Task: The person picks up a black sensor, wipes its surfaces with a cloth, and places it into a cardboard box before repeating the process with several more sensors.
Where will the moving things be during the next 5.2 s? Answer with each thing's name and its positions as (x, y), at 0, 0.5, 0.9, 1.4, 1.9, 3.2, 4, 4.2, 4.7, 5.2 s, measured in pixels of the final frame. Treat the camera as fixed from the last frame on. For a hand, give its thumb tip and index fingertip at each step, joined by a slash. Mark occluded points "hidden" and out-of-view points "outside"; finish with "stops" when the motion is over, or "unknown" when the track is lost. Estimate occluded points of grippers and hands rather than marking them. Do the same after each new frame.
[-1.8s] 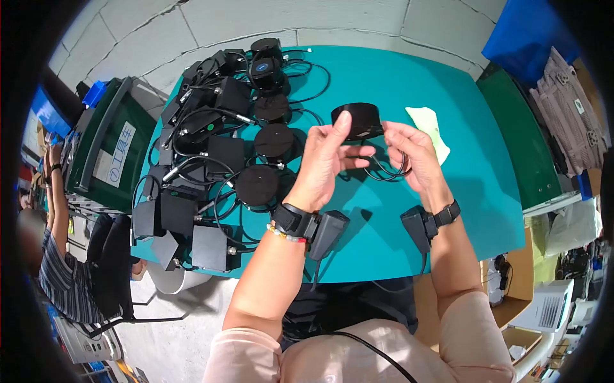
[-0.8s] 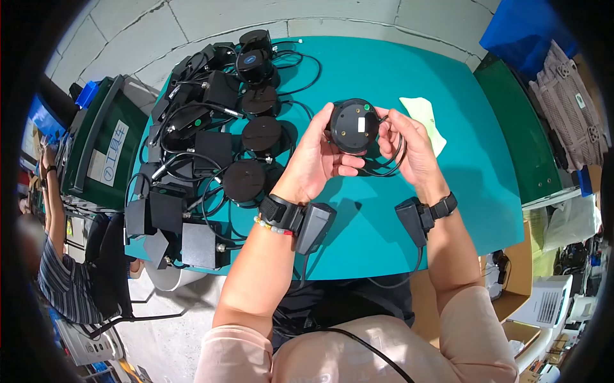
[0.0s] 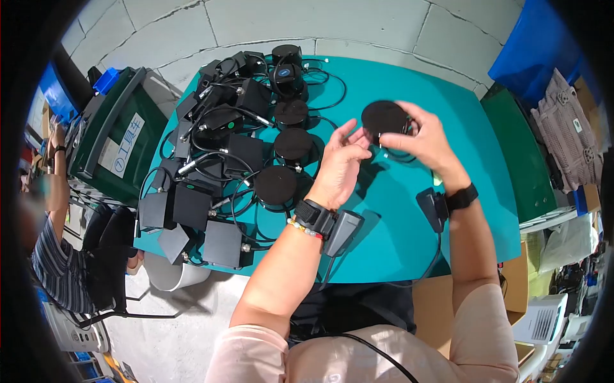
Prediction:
round black sensor with cable: (386, 123) (284, 90) (291, 101) (286, 105) (295, 105) stops
round black sensor with short cable: hidden hidden hidden hidden hidden hidden (504, 282) (542, 274) (575, 239) (436, 124)
light green cloth: (437, 178) (437, 178) (437, 178) (437, 178) (437, 178) (437, 178) (437, 178) (437, 178) (473, 169) (469, 170)
left hand: (369, 150)/(362, 123) (351, 147)/(357, 140) (351, 148)/(356, 140) (345, 146)/(354, 138) (357, 150)/(359, 142) (418, 256)/(410, 176) (423, 249)/(403, 176) (437, 238)/(420, 171) (470, 186)/(469, 173) (392, 114)/(412, 122)
right hand: (385, 136)/(386, 108) (283, 106)/(294, 79) (290, 109)/(302, 91) (285, 119)/(296, 99) (444, 144)/(437, 127) (472, 257)/(476, 261) (511, 283)/(506, 278) (545, 280)/(543, 270) (585, 249)/(580, 217) (454, 127)/(432, 114)

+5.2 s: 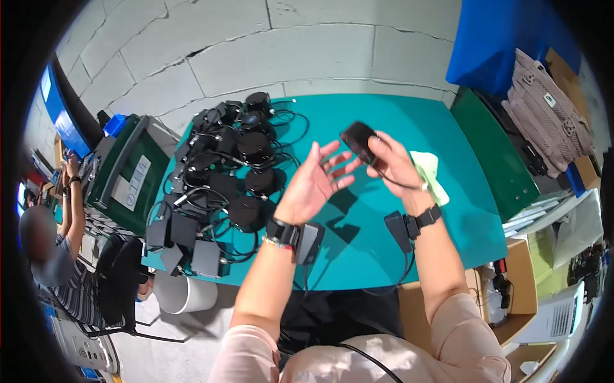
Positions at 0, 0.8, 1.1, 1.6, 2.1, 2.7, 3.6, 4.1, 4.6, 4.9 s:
round black sensor with short cable: (362, 142) (336, 172) (341, 175) (340, 178) (349, 172) (348, 170) (341, 165) (336, 176) (336, 169) (323, 175)
left hand: (314, 143)/(343, 145) (322, 174)/(326, 159) (317, 157)/(343, 168) (315, 156)/(350, 176) (314, 163)/(346, 179) (319, 159)/(346, 180) (334, 181)/(325, 163) (316, 165)/(329, 164) (316, 164)/(324, 165) (310, 157)/(331, 168)
right hand: (373, 140)/(361, 133) (337, 191)/(341, 154) (359, 159)/(346, 182) (366, 152)/(345, 186) (369, 151)/(343, 177) (371, 149)/(343, 175) (363, 154)/(343, 168) (358, 174)/(346, 162) (347, 175)/(343, 161) (333, 161)/(326, 143)

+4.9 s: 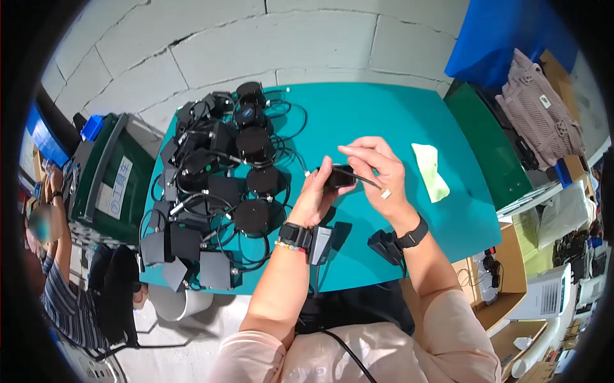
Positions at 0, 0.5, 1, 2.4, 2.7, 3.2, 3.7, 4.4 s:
round black sensor with short cable: (340, 176) (350, 186) (346, 175) (344, 160) (342, 164) (333, 166) (340, 163) (342, 167)
left hand: (323, 156)/(343, 166) (342, 170)/(354, 183) (343, 177)/(352, 164) (324, 162)/(335, 172) (326, 161)/(338, 160) (307, 152)/(341, 159) (322, 161)/(338, 165) (325, 161)/(335, 165)
right hand: (354, 163)/(348, 145) (341, 196)/(333, 189) (384, 153)/(371, 152) (369, 150)/(357, 159) (363, 153)/(355, 157) (363, 157)/(355, 157) (369, 151)/(357, 146) (357, 162)/(358, 146)

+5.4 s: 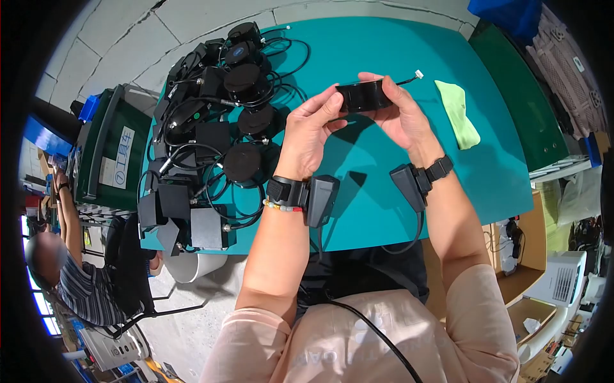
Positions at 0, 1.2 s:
round black sensor with short cable: (364, 97) (350, 76)
left hand: (334, 95)/(338, 89) (297, 86)/(320, 87)
right hand: (388, 77)/(364, 78) (360, 81)/(358, 66)

